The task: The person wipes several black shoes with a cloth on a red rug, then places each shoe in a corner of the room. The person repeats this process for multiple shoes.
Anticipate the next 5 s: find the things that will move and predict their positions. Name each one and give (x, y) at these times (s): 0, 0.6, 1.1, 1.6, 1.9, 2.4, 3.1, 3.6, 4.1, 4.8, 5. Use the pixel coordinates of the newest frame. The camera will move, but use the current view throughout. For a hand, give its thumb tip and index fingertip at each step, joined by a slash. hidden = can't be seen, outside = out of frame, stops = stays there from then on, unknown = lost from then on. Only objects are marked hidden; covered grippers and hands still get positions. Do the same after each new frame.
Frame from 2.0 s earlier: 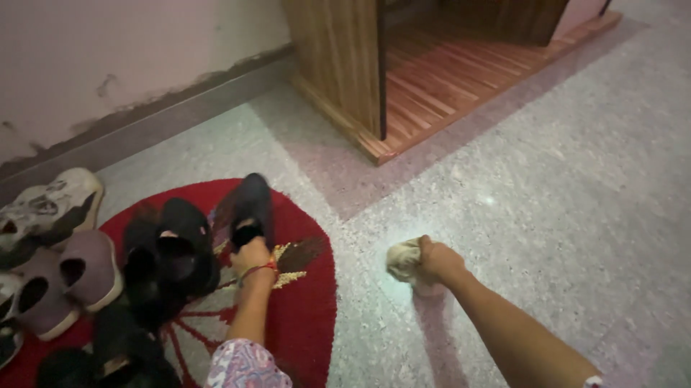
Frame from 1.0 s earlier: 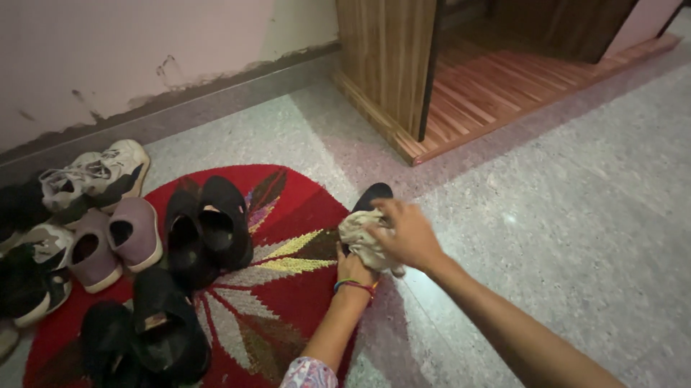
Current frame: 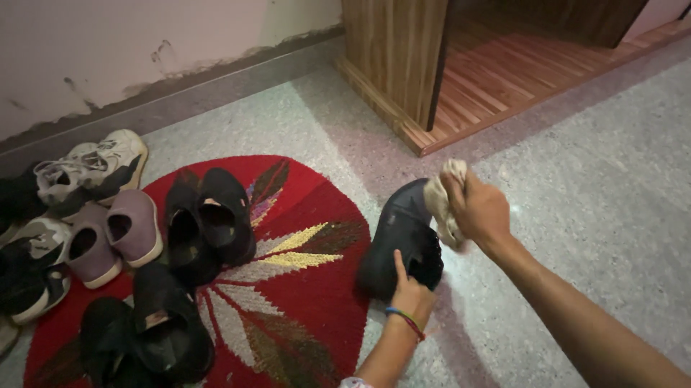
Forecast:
black lace-up ankle boot: (402, 239) (412, 261) (407, 269) (410, 250) (410, 236) (412, 230) (412, 257) (409, 263) (406, 241) (389, 249) (401, 248)
beige cloth: (445, 205) (405, 221) (385, 243) (414, 200) (430, 199) (439, 223) (435, 217) (438, 225) (415, 266) (411, 258) (419, 293)
left hand: (425, 292)/(420, 294) (437, 309)/(432, 301) (432, 309)/(428, 310) (416, 302)/(412, 290) (410, 289)/(401, 289) (410, 274)/(396, 272) (410, 273)/(398, 289) (397, 272)/(388, 297) (383, 273)/(390, 292) (378, 289)/(390, 297) (388, 276)/(405, 293)
right hand: (445, 180)/(457, 188) (401, 216)/(402, 199) (379, 257)/(377, 233) (413, 205)/(423, 189) (428, 212)/(441, 194) (433, 245)/(440, 236) (422, 228)/(437, 209) (431, 235)/(436, 223) (401, 283)/(424, 258) (395, 279)/(417, 251) (411, 328)/(425, 291)

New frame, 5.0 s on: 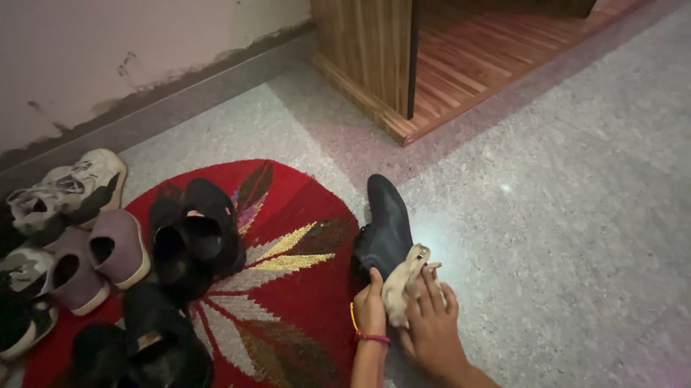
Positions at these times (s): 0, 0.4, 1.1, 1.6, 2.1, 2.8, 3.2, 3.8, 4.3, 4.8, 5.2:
black lace-up ankle boot: (384, 240) (377, 243) (389, 240) (399, 248) (427, 240) (412, 240) (430, 234) (417, 234) (429, 235) (433, 243) (424, 267)
beige cloth: (404, 283) (429, 226) (460, 254) (458, 206) (465, 198) (449, 212) (499, 200) (449, 220) (534, 217) (497, 149) (468, 230)
left hand: (374, 269)/(393, 285) (404, 229)/(415, 249) (415, 213)/(428, 250) (494, 234)/(447, 245) (427, 295)/(373, 227) (427, 284)/(393, 248) (429, 279)/(388, 246) (430, 277)/(388, 244) (428, 281)/(387, 244) (429, 291)/(390, 241) (429, 306)/(396, 251)
right hand: (399, 319)/(409, 282) (422, 244)/(432, 240) (433, 276)/(459, 245) (464, 207)/(463, 210) (472, 177)/(473, 199) (428, 231)/(447, 210) (502, 198)/(513, 201) (434, 246)/(448, 227) (558, 199)/(561, 195) (511, 140)/(503, 141) (462, 234)/(475, 228)

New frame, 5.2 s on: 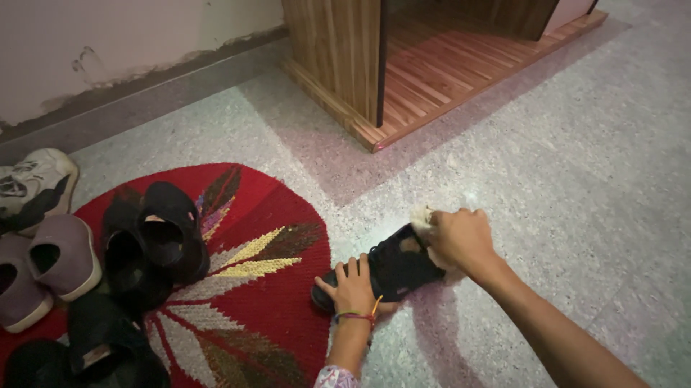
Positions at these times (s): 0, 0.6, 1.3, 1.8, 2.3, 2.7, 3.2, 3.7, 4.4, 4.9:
black lace-up ankle boot: (389, 269) (384, 283) (382, 295) (387, 296) (388, 295) (389, 296) (385, 295) (375, 284) (387, 293) (383, 289)
beige cloth: (430, 232) (434, 278) (440, 320) (445, 329) (442, 328) (472, 341) (415, 294) (397, 303) (444, 321) (442, 305)
left hand: (393, 307)/(362, 254) (372, 306)/(357, 251) (379, 322)/(377, 265) (373, 311)/(382, 262) (373, 313)/(380, 263) (372, 313)/(382, 262) (375, 294)/(376, 262) (385, 275)/(382, 256) (391, 284)/(390, 257) (386, 272)/(384, 255)
right hand: (424, 235)/(436, 230) (417, 278)/(413, 276) (401, 296)/(392, 303) (402, 291)/(392, 289) (409, 300)/(398, 299) (434, 327)/(425, 324) (419, 341)/(416, 315) (394, 338)/(403, 320) (412, 288)/(418, 284) (416, 281)/(430, 269)

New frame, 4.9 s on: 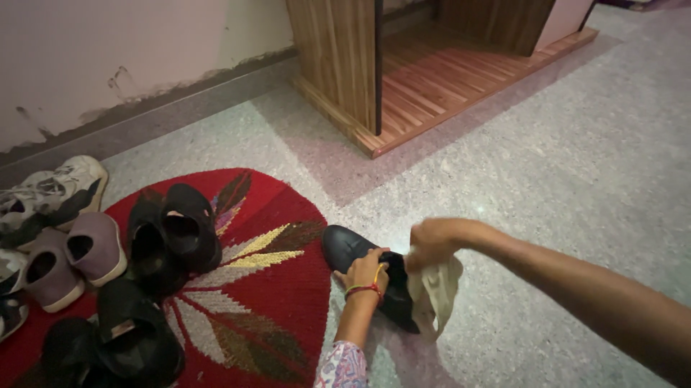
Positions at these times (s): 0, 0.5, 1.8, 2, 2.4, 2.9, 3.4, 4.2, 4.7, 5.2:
black lace-up ankle boot: (383, 280) (375, 275) (374, 275) (370, 274) (372, 282) (369, 280) (374, 283) (373, 275) (373, 280) (331, 247)
beige cloth: (434, 291) (405, 294) hidden hidden hidden hidden (388, 276) (367, 189) stops
left hand: (386, 265)/(385, 250) (385, 262)/(386, 251) (351, 224)/(347, 217) (335, 225)/(324, 212) (344, 238)/(336, 227) (345, 238)/(333, 224) (344, 240)/(330, 224) (334, 249)/(314, 245) (322, 243)/(299, 252) (275, 227)/(311, 223)
right hand: (410, 269)/(425, 260) (416, 295)/(423, 291) (397, 299)/(394, 295) (398, 304)/(398, 302) (383, 308)/(382, 305) (378, 295)/(379, 293) (381, 271)/(381, 268) (382, 283)/(409, 286) (391, 295)/(390, 278) (372, 284)/(381, 288)

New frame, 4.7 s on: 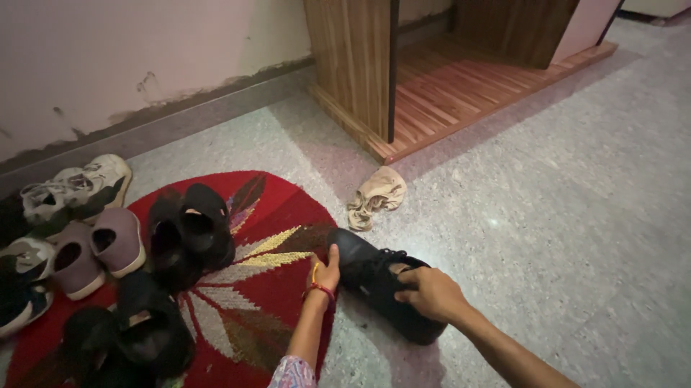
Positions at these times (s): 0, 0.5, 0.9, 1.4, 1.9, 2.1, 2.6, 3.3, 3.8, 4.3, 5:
black lace-up ankle boot: (382, 283) (342, 249) (348, 224) (378, 285) (364, 291) (366, 256) (378, 265) (398, 284) (403, 249) (412, 242) (388, 245)
left hand: (334, 246)/(311, 254) (291, 228)/(325, 226) (361, 235)/(318, 189) (407, 328)/(406, 275) (357, 293)/(335, 265) (342, 287)/(320, 260) (338, 288)/(320, 259) (334, 293)/(329, 276) (382, 280)/(373, 275) (370, 250)/(358, 223) (363, 253)/(364, 239)
right hand: (398, 297)/(398, 281) (380, 285)/(389, 289) (430, 226)/(419, 226) (413, 326)/(410, 264) (394, 330)/(395, 260) (388, 302)/(406, 240) (400, 266)/(401, 266) (440, 260)/(404, 292) (447, 252)/(434, 263) (375, 254)/(409, 260) (403, 252)/(408, 240)

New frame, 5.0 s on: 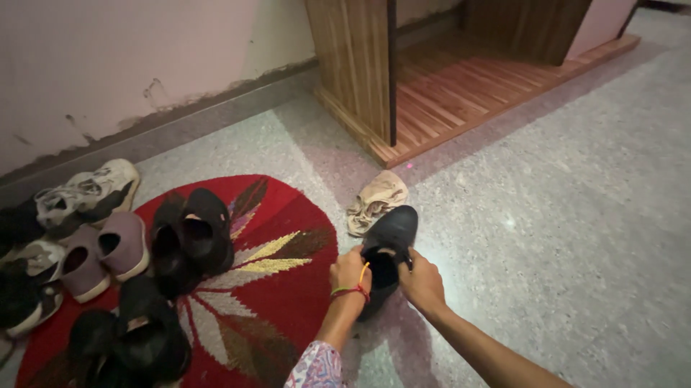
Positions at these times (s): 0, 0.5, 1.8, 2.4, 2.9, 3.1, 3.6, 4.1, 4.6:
black lace-up ankle boot: (385, 253) (251, 235) hidden hidden hidden hidden hidden hidden hidden
left hand: (360, 261)/(361, 246) (227, 263)/(224, 239) unknown
right hand: (400, 260)/(406, 248) (285, 243)/(283, 219) unknown

